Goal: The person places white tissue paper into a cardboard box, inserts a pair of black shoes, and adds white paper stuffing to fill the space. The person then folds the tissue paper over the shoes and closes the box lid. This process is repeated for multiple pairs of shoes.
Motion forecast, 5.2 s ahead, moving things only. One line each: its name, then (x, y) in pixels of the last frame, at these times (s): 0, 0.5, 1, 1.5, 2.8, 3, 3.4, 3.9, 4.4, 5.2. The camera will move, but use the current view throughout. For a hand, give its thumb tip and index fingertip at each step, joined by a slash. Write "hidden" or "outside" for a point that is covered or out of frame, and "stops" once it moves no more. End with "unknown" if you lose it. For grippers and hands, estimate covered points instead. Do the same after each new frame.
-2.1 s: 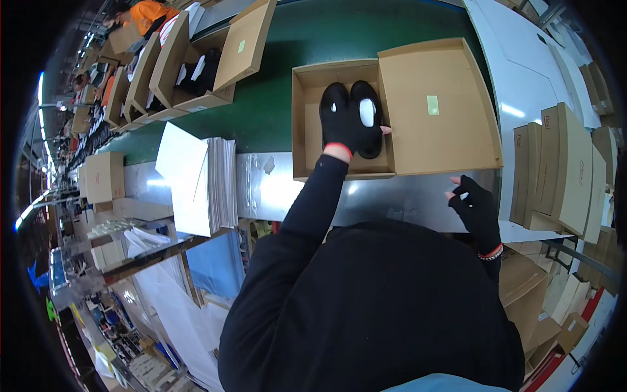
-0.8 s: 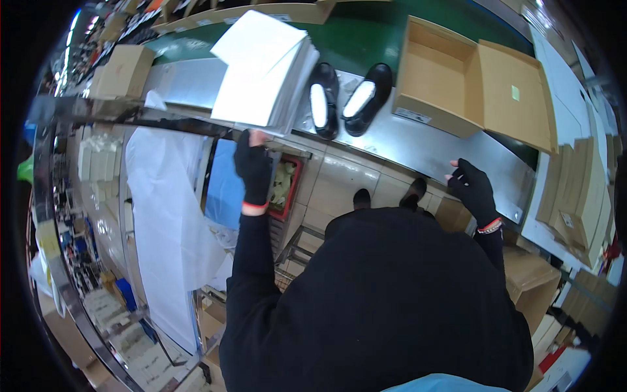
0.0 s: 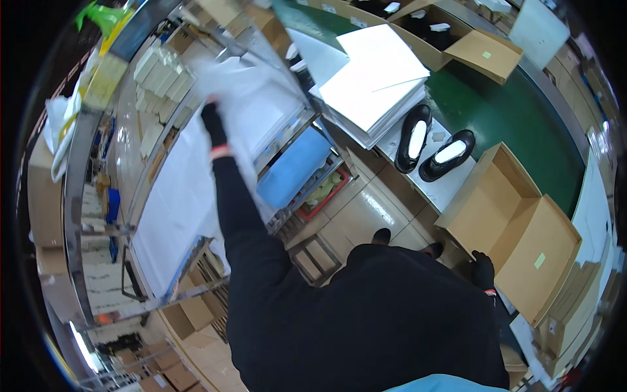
brown cardboard shoe box: (509, 225) (509, 225) (509, 225) (509, 225) (521, 251) (525, 252) (527, 251) (526, 252) (539, 255) (517, 260)
large white tissue paper sheet: (211, 157) (392, 115) (511, 181) (516, 236) (510, 226) (516, 225) (521, 227) (521, 222) (526, 237) (508, 239)
left hand: (220, 105)/(216, 100) (397, 138)/(411, 117) (474, 188)/(499, 170) (488, 152)/(489, 131) (470, 210)/(477, 192) (470, 219)/(483, 198) (480, 218)/(486, 201) (476, 215)/(483, 197) (516, 208)/(509, 197) (486, 200)/(494, 179)
right hand: (472, 263)/(473, 251) (516, 194)/(483, 172) (559, 294)/(569, 285) (525, 355)/(529, 353) (519, 241)/(535, 226) (525, 223)/(535, 216) (516, 178)/(516, 187) (506, 226)/(528, 193) (507, 249)/(526, 214) (491, 252)/(517, 230)

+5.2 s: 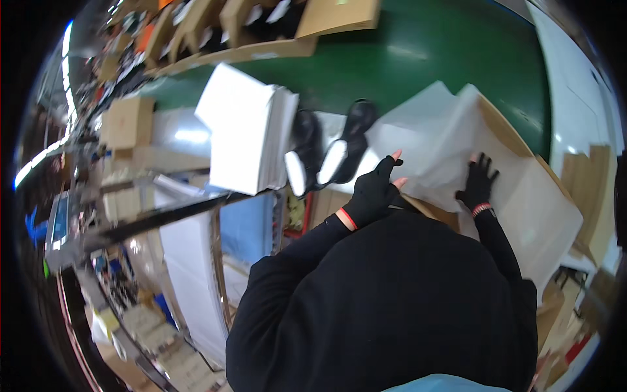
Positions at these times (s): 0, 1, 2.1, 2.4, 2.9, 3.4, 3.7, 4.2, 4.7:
black leather ankle boot: (305, 152) (297, 154) (468, 146) (470, 153) stops
large white tissue paper sheet: (470, 171) (465, 180) (485, 203) stops
crumpled white paper wad: hidden hidden hidden hidden hidden hidden hidden (523, 330) (492, 296)
left hand: (399, 181)/(395, 152) (238, 120)/(261, 116) (413, 189)/(425, 161) (414, 192)/(417, 163) (466, 223)/(471, 221) (469, 295)/(470, 289) (462, 298)/(462, 293) (485, 301)/(486, 294) (487, 310)/(505, 277)
right hand: (458, 196)/(475, 157) (459, 159)/(465, 129) (474, 150)/(460, 142) (489, 193)/(482, 187) (520, 342)/(520, 343) (482, 314)/(489, 308) (482, 312)/(488, 305) (524, 335)/(534, 326) (495, 313)/(516, 280)

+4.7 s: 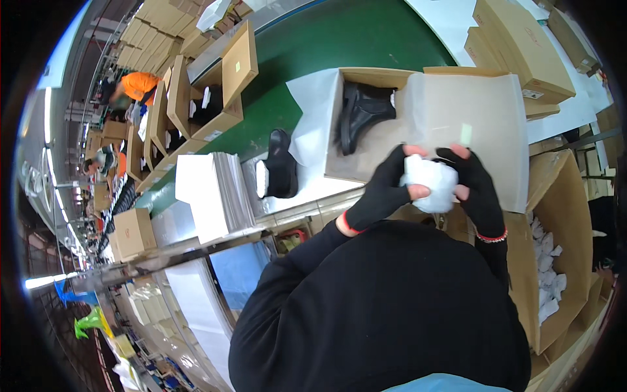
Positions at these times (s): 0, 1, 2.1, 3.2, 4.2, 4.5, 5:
black leather ankle boot: (362, 113) (353, 113) (311, 94) hidden hidden hidden hidden
large white tissue paper sheet: (411, 132) (411, 132) (384, 118) (428, 135) (417, 132) (423, 130) (423, 130)
stiff white paper sheet: (196, 183) (196, 183) (196, 183) (191, 187) (258, 98) (367, 119) (376, 127)
left hand: (427, 196)/(427, 157) (352, 168)/(355, 162) (353, 156)/(347, 143) (207, 172)/(201, 170) (206, 123)/(210, 116) (346, 121)/(340, 101) (355, 133)/(348, 106)
right hand: (454, 198)/(451, 154) (365, 131)/(342, 116) (301, 148)/(284, 117) (414, 174)/(415, 138) (409, 155)/(425, 129) (430, 162)/(448, 136) (451, 152)/(470, 131)

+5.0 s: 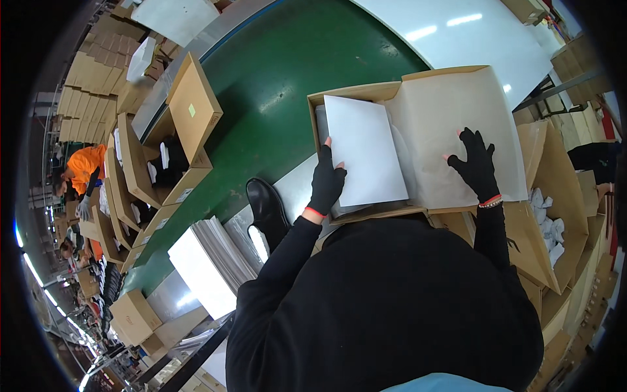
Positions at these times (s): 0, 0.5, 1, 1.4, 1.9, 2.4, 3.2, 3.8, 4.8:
black leather ankle boot: (267, 214) (268, 223) (281, 209) (390, 163) (396, 169) (375, 170) stops
brown cardboard shoe box: (407, 147) (407, 147) (407, 147) (407, 147) (407, 147) (420, 157) (412, 145) (410, 144) (385, 153)
large white tissue paper sheet: (431, 147) (431, 147) (431, 147) (430, 146) (437, 160) (421, 146) stops
stiff white paper sheet: (364, 152) (358, 135) stops
left hand: (342, 164)/(328, 137) (296, 214)/(275, 184) (270, 226)/(263, 202) (375, 178)/(362, 153) (378, 175)/(369, 153) (383, 216)/(376, 203) (384, 211)/(370, 212) (383, 207)/(370, 203) (373, 216)/(359, 215)
right hand: (447, 158)/(460, 131) (439, 152)/(452, 125) (457, 151)/(475, 128) (468, 154)/(491, 136) (481, 181)/(497, 167) (546, 211)/(551, 209) (491, 224)/(490, 208) (493, 188)/(495, 179) (569, 148)/(573, 153)

